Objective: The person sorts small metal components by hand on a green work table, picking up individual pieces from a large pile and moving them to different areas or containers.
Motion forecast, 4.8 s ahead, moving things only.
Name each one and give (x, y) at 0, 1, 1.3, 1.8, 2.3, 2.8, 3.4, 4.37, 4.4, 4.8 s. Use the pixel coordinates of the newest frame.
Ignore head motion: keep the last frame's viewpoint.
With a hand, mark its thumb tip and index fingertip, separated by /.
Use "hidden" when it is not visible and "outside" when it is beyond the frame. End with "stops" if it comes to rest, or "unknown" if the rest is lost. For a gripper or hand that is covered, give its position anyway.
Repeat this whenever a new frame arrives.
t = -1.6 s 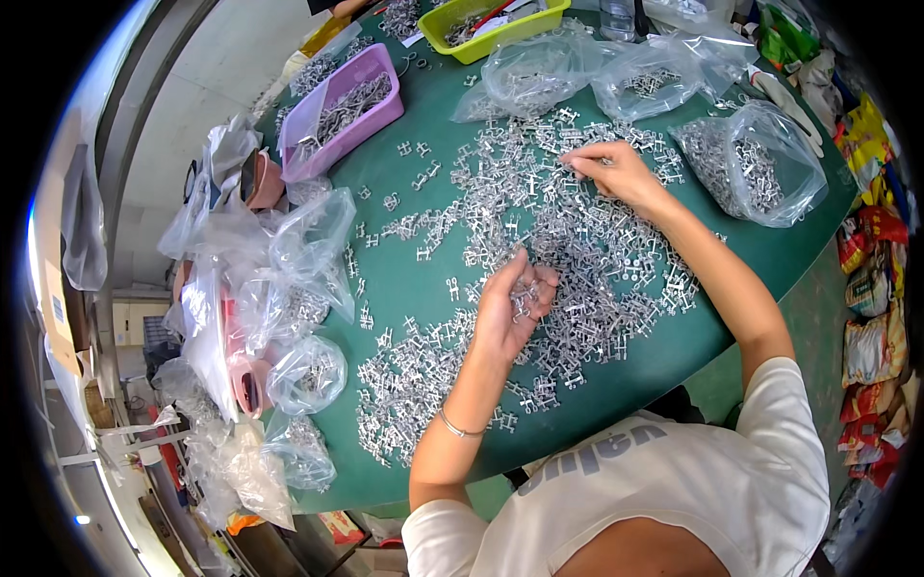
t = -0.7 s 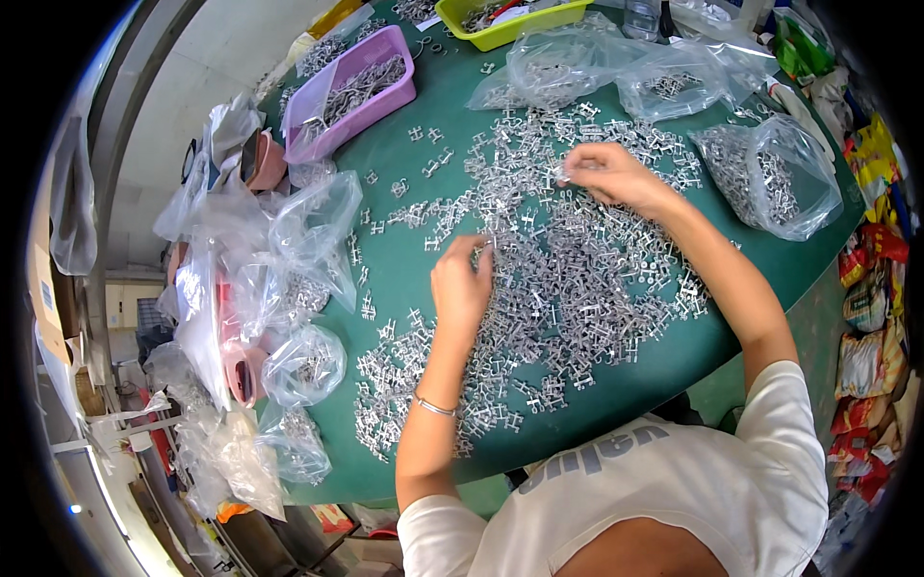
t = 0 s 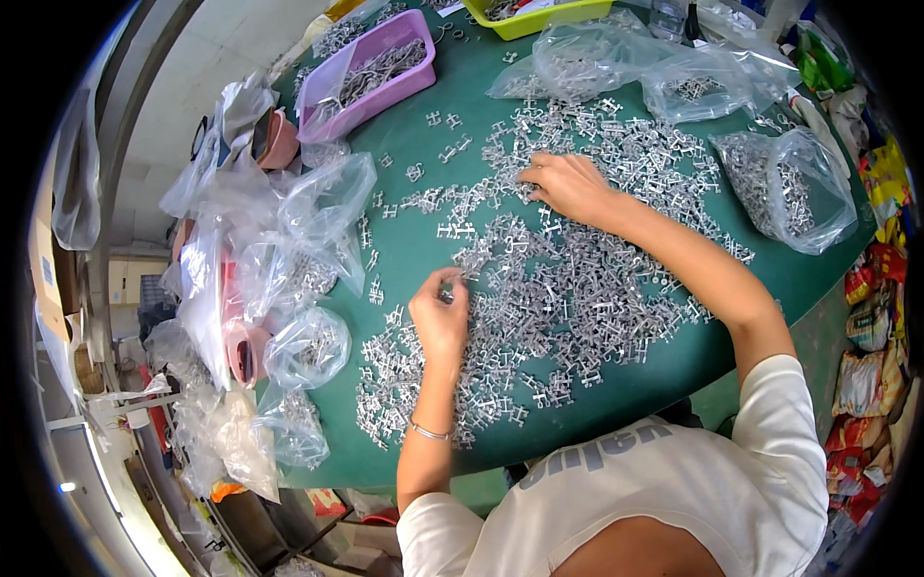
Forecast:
handful of silver metal parts: (446, 293) hidden hidden hidden hidden (551, 365) hidden hidden hidden hidden
bunch of silver metal clips: hidden hidden (612, 286) (594, 314) (586, 339) (583, 344) (585, 346) (576, 352) (576, 351) (584, 361)
left hand: (457, 281)/(455, 271) (522, 312)/(517, 287) (602, 323)/(579, 277) (590, 328)/(586, 291) (564, 330)/(591, 351) (583, 355)/(589, 354) (565, 362)/(582, 361) (552, 347)/(567, 340) (552, 346)/(566, 339) (560, 352)/(571, 343)
right hand: (535, 198)/(527, 182) (633, 222)/(629, 222) (621, 285)/(616, 281) (606, 319)/(603, 317) (599, 344)/(593, 326) (596, 340)/(592, 334) (598, 339)/(581, 330) (591, 363)/(584, 349) (591, 362)/(584, 348) (597, 359)/(591, 361)

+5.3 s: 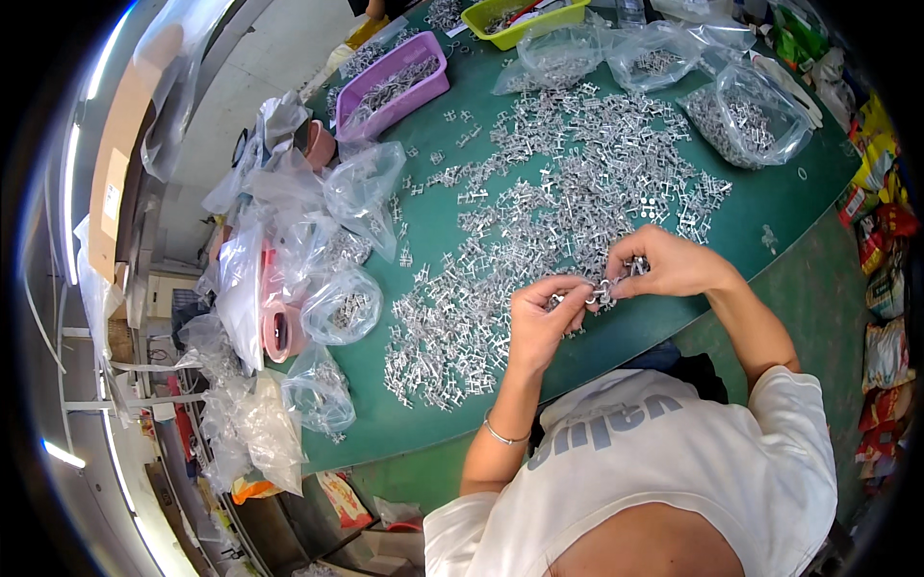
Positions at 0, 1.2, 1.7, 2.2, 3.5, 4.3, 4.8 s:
handful of silver metal parts: (556, 301) (571, 312) (557, 297) (546, 293) (539, 300) (540, 312) (541, 317)
bunch of silver metal clips: (602, 291) (593, 286) (600, 287) (612, 277) (602, 285) (550, 186) (552, 205)
left hand: (584, 288)/(588, 283) (574, 274)/(585, 274) (583, 281)/(590, 278) (564, 275)/(567, 274) (556, 283)/(560, 276) (528, 280)/(541, 279) (533, 291)/(539, 276)
right hand: (616, 298)/(616, 287) (597, 282)/(608, 304) (595, 293)/(611, 303) (587, 269)/(604, 287) (575, 267)/(585, 297) (544, 196)/(554, 189) (544, 222)/(547, 214)

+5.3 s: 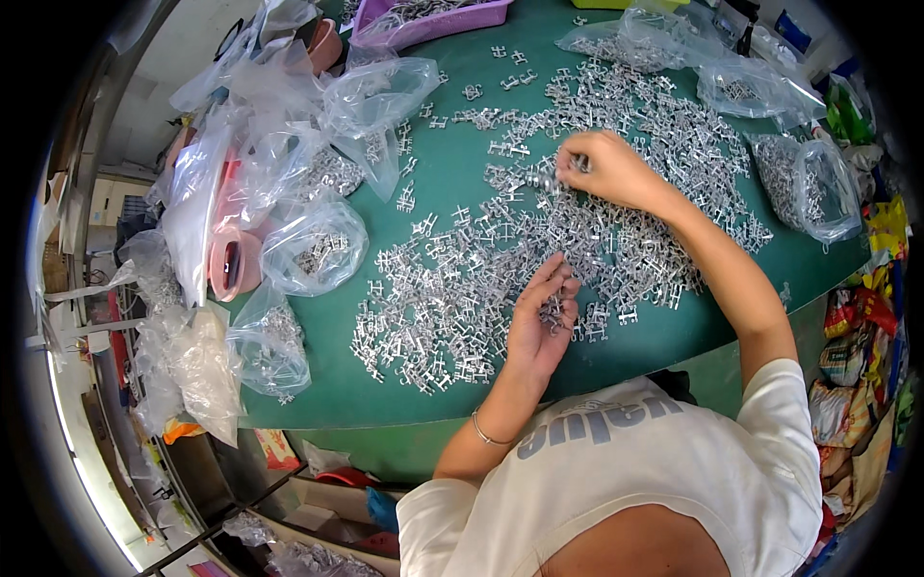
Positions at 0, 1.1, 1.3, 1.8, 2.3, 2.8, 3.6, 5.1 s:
handful of silver metal parts: (552, 312) (563, 314) (565, 314) (550, 316) (540, 340) (567, 363) (610, 305) (629, 270)
bunch of silver metal clips: (579, 164) (594, 255) (587, 269) (626, 261) (599, 313) (571, 360) (610, 305) (629, 270)
left hand: (558, 278)/(556, 253) (565, 274)/(561, 253) (559, 271)/(568, 252) (543, 279)/(553, 263) (539, 303)/(548, 298) (557, 295)/(585, 307) (629, 301)/(616, 255) (615, 280)/(631, 252)
right hand: (557, 171)/(561, 165) (595, 251)/(593, 254) (595, 259)/(589, 253) (626, 230)/(605, 226) (578, 294)/(575, 292) (564, 358)/(565, 350) (597, 265)/(575, 258) (638, 295)/(644, 264)

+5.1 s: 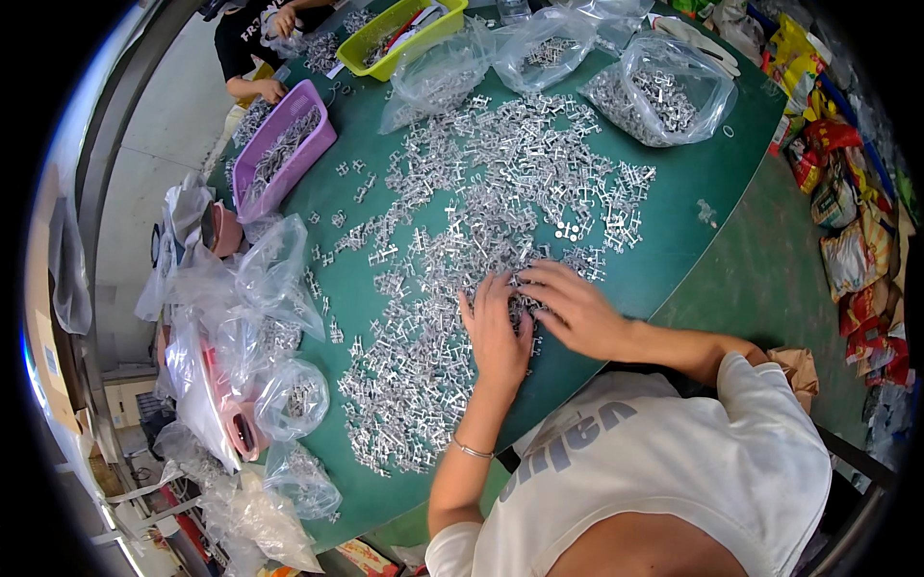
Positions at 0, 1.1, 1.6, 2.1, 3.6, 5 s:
metal piece with round studs: (567, 231) (531, 352) (387, 414) (260, 383) hidden hidden
handful of H-shaped metal parts: hidden hidden hidden hidden (331, 230) (363, 258)
left hand: (521, 311)/(514, 284) (515, 341)/(541, 331) (398, 415)/(388, 400) (265, 371)/(263, 362) (338, 228)/(332, 219) (363, 262)/(359, 244)
right hand: (541, 317)/(527, 289) (550, 301)/(539, 276) (557, 286)/(551, 271) (555, 289)/(550, 276) (389, 188)/(376, 178) (376, 202)/(365, 216)

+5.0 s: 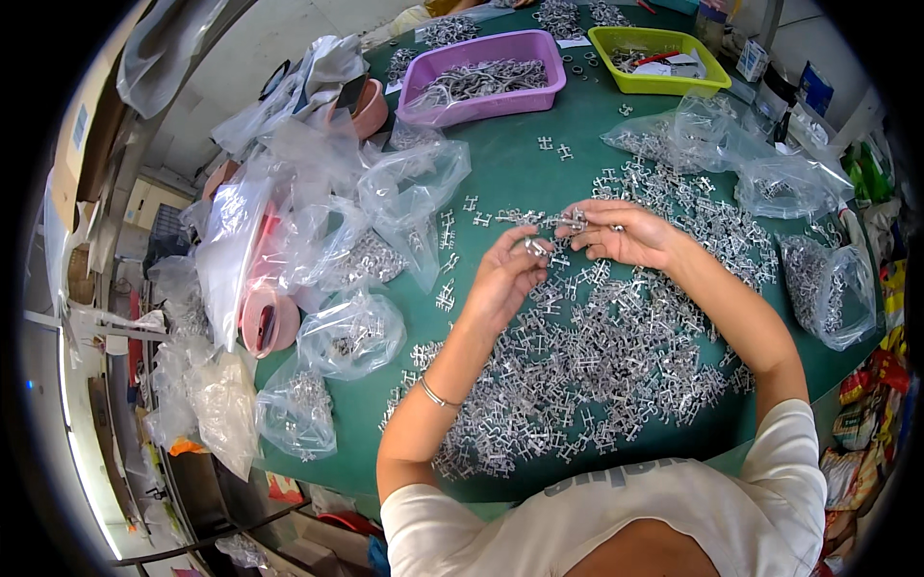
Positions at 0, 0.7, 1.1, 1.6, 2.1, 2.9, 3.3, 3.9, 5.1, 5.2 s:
handful of H-shaped metal parts: (536, 248) (503, 268) (486, 278) (510, 295) (488, 306) (534, 370) (552, 394) (581, 448) (536, 304) (531, 310)
small bunch of H-shaped metal parts: (577, 221) (594, 260) (603, 281) (563, 220) (618, 276) (661, 308) (646, 301) (581, 448) (626, 281) (625, 282)
left hand: (536, 253)/(538, 231) (449, 236)/(438, 228) (504, 279)/(504, 269) (523, 301)/(523, 288) (508, 308)/(502, 291) (535, 361)/(543, 342) (535, 381)/(556, 359) (577, 408)/(601, 403) (548, 285)/(550, 277) (542, 289)/(547, 280)
right hand: (591, 210)/(567, 212) (508, 203)/(515, 198) (594, 306)/(595, 308) (562, 228)/(563, 212) (607, 276)/(594, 276) (653, 315)/(659, 302) (629, 307)/(639, 301) (576, 456)/(572, 438) (631, 269)/(627, 271) (630, 270)/(626, 271)

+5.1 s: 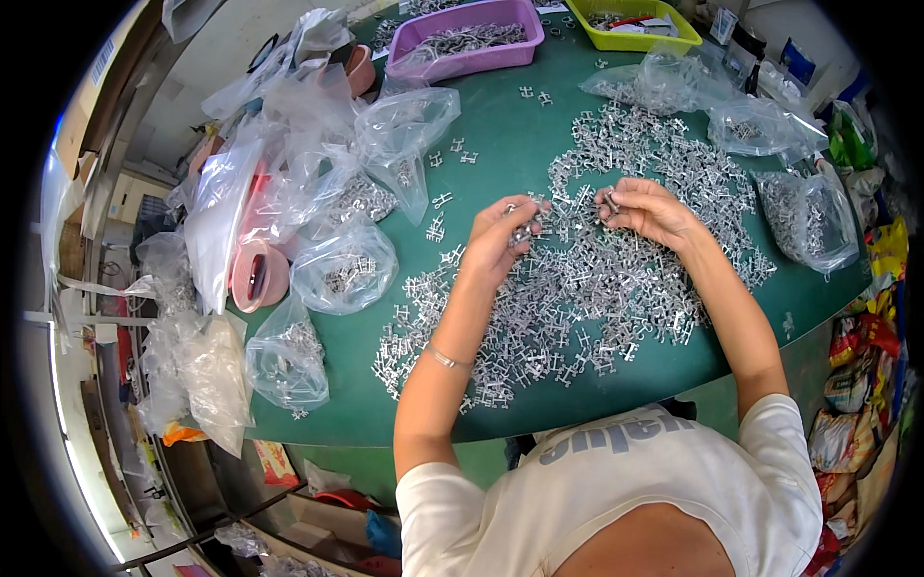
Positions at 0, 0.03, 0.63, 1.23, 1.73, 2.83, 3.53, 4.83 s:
pile of small silver metal parts: (585, 260) (585, 260) (585, 260) (585, 260) (585, 260) (607, 237) (596, 258) (603, 274)
handful of H-shaped metal parts: (523, 231) (519, 235) (510, 289) (563, 309) (661, 292) hidden hidden hidden
small bunch of H-shaped metal parts: (608, 203) (607, 204) (566, 196) (573, 280) (661, 292) hidden hidden hidden
left hand: (533, 210)/(534, 205) (528, 213)/(532, 207) (515, 251)/(526, 250) (545, 286)/(567, 268) (669, 300)/(643, 248) (646, 179)/(643, 142) (618, 197)/(631, 179) (651, 207)/(656, 176)
right hand: (612, 192)/(607, 194) (610, 192)/(607, 195) (567, 212)/(562, 200) (576, 273)/(562, 264) (669, 262)/(653, 247) (721, 180)/(729, 165) (678, 196)/(680, 184) (678, 243)/(687, 206)

